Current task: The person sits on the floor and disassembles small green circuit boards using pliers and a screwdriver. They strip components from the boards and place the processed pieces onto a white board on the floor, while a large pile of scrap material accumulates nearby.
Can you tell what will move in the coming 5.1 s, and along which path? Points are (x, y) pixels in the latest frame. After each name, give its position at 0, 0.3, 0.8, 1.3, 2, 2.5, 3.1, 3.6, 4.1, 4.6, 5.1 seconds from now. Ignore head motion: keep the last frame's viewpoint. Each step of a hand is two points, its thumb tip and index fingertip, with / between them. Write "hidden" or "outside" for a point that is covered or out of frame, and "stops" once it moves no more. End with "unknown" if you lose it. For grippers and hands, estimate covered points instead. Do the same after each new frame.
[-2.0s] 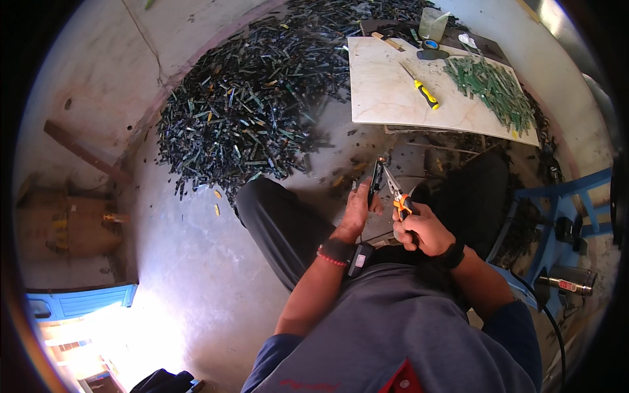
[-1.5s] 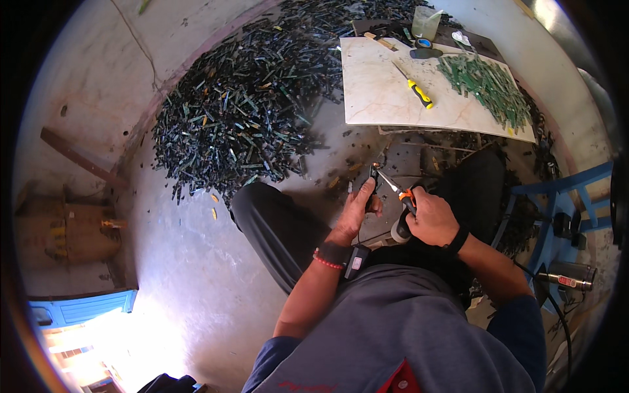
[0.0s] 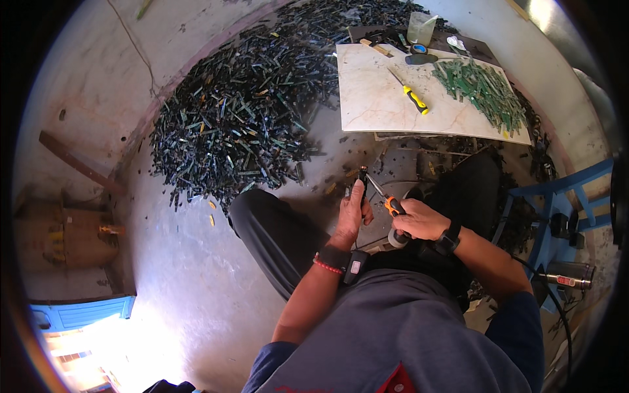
orange-handled needle-nose pliers: (388, 201) (386, 204) (384, 204) (386, 203) (387, 203) (388, 200) (399, 192) (405, 187) (392, 198) (395, 200) (406, 204)
small black circuit board strip: (362, 184) (362, 184) (364, 183) (366, 183) (367, 183) (366, 181) (367, 185) (367, 195) (360, 194) (364, 199) (372, 205)
left hand: (357, 180)/(360, 214) (362, 183)/(365, 215) (365, 183)/(365, 211) (364, 183)/(367, 214) (370, 186)/(365, 208) (366, 184)/(364, 209) (365, 185)/(361, 215) (363, 192)/(352, 222) (360, 189)/(359, 214) (365, 198)/(357, 222) (370, 209)/(356, 228)
right hand: (395, 222)/(398, 222) (392, 223)/(391, 227) (387, 219)/(381, 224) (385, 218)/(383, 226) (388, 216)/(383, 224) (387, 215)/(391, 224) (412, 201)/(414, 193) (420, 192)/(418, 181) (408, 206)/(407, 196) (413, 207)/(409, 195) (425, 209)/(421, 197)

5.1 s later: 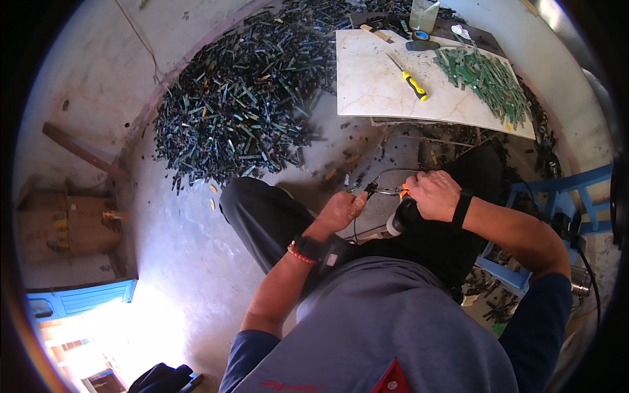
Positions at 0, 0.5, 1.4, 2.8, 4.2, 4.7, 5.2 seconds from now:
orange-handled needle-nose pliers: (403, 192) (395, 200) (383, 219) (384, 190) (408, 156) (388, 190) (374, 191)
small black circuit board strip: (369, 192) (361, 181) (354, 209) (350, 186) (347, 179) stops
left hand: (366, 195)/(352, 214) (327, 161)/(337, 183) (358, 176)/(368, 211) (342, 172)/(355, 197) (335, 164)/(352, 191) stops
right hand: (422, 198)/(419, 185) (406, 215)/(411, 219) (401, 225)/(400, 213) (396, 201)/(396, 187) (409, 170)/(407, 175) (391, 209)/(392, 199) (382, 211)/(386, 198)

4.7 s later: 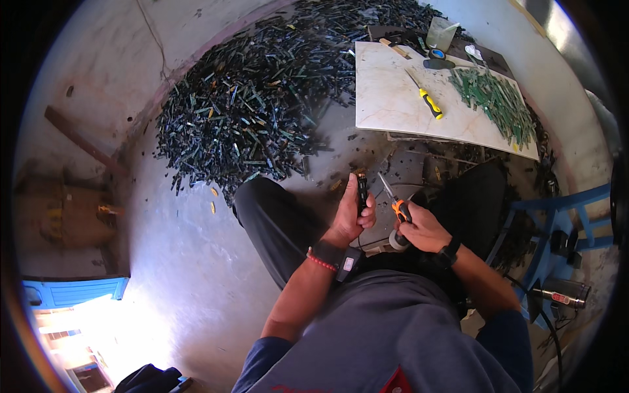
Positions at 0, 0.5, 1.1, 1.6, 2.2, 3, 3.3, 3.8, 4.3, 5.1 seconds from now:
orange-handled needle-nose pliers: (398, 204) (385, 204) (380, 204) (378, 207) (383, 209) (407, 193) (410, 192) (394, 209) (380, 207) (373, 205)
small black circuit board strip: (362, 193) (357, 192) (357, 191) (359, 193) (361, 197) (368, 208) (364, 200) (358, 196) (354, 194) (353, 192)
left hand: (349, 174)/(367, 205) (345, 174)/(364, 203) (345, 174)/(364, 203) (345, 176)/(362, 207) (348, 179)/(363, 210) (365, 193)/(366, 224) (356, 184)/(363, 217) (348, 182)/(362, 208) (342, 179)/(360, 205) (342, 180)/(360, 204)
right hand: (401, 223)/(401, 213) (391, 225)/(396, 212) (386, 225)/(393, 211) (384, 229)/(388, 210) (384, 227)/(392, 212) (423, 195)/(416, 184) (420, 208)/(417, 194) (400, 227)/(400, 220) (383, 226)/(390, 213) (376, 225)/(383, 215)

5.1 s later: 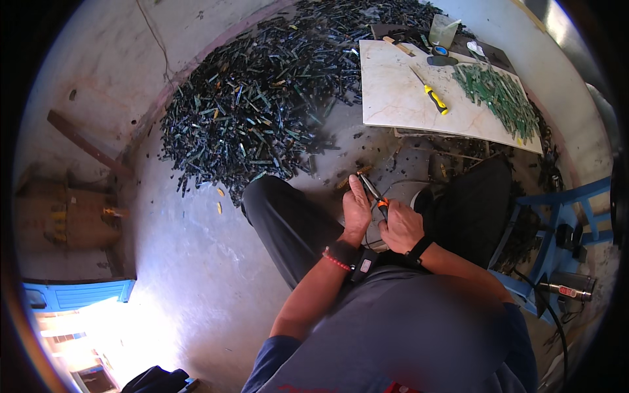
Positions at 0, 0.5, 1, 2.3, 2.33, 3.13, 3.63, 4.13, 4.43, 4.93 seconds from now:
orange-handled needle-nose pliers: (381, 201) (382, 201) (383, 204) (390, 204) (392, 205) (413, 193) (395, 207) (386, 204) stops
small black circuit board strip: (362, 189) (364, 187) (364, 189) (368, 192) (368, 194) (376, 208) (367, 192) (365, 190) stops
left hand: (351, 177)/(368, 200) (355, 177)/(366, 201) (358, 177)/(369, 201) (358, 179)/(374, 206) (358, 180)/(374, 207) (371, 191)/(377, 222) (356, 179)/(370, 205) stops
right hand: (385, 221)/(392, 211) (385, 223)/(393, 212) (389, 224)/(395, 211) (393, 221)/(397, 205) (396, 219)/(399, 203) (425, 199)/(421, 185) (401, 225)/(404, 212) (389, 224)/(396, 213) stops

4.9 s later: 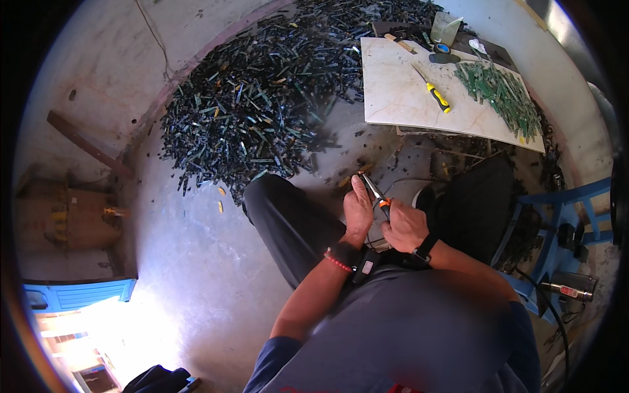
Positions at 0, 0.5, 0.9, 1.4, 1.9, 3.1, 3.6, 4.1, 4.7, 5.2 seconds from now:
orange-handled needle-nose pliers: (383, 201) (384, 202) (398, 201) (426, 199) (416, 211) (406, 210) (405, 210) (408, 208) (404, 224) (389, 250)
small black circuit board strip: (363, 187) (362, 187) (371, 195) (386, 221) (379, 199) (377, 196) (377, 195) (379, 195) (378, 195) (390, 200)
left hand: (355, 177)/(370, 201) (353, 178)/(371, 202) (361, 181)/(376, 209) (384, 202)/(384, 234) (371, 185)/(380, 217) (369, 180)/(381, 210) (369, 180)/(381, 211) (372, 183)/(380, 213) (367, 185)/(380, 212) (377, 186)/(390, 212)
right hand: (388, 223)/(395, 213) (389, 223)/(395, 207) (406, 217)/(407, 200) (442, 200)/(436, 189) (426, 225)/(423, 214) (412, 227)/(416, 210) (412, 226)/(417, 212) (416, 224)/(421, 212) (418, 244)/(405, 243) (417, 254)/(401, 269)

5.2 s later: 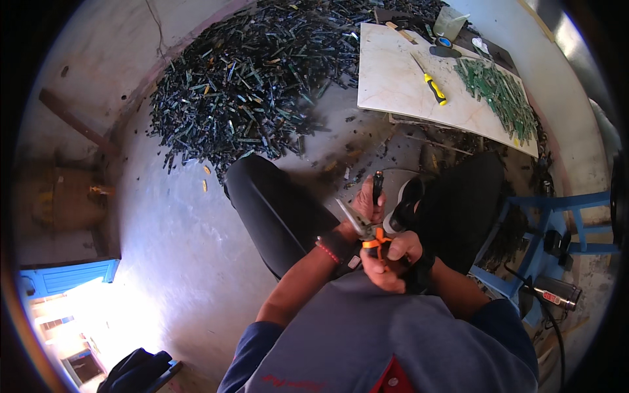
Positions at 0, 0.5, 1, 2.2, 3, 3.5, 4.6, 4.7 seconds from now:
orange-handled needle-nose pliers: (374, 239) (400, 202) (393, 197) (391, 187) (381, 203) (401, 192) (458, 94) (457, 93)
small black circuit board strip: (377, 188) (362, 179) (363, 180) (362, 181) (358, 179) (358, 179) stops
left hand: (364, 172)/(376, 200) (352, 167)/(364, 195) (352, 167)/(366, 194) (349, 168)/(366, 195) (347, 166)/(363, 193) (347, 166)/(361, 193) (353, 165)/(367, 191) (352, 165)/(368, 191)
right hand: (402, 245)/(385, 259) (401, 222)/(393, 217) (400, 214)/(404, 203) (403, 202)/(406, 188) (392, 230)/(382, 225) (398, 214)/(389, 207) (454, 100)/(465, 99) (452, 99)/(465, 97)

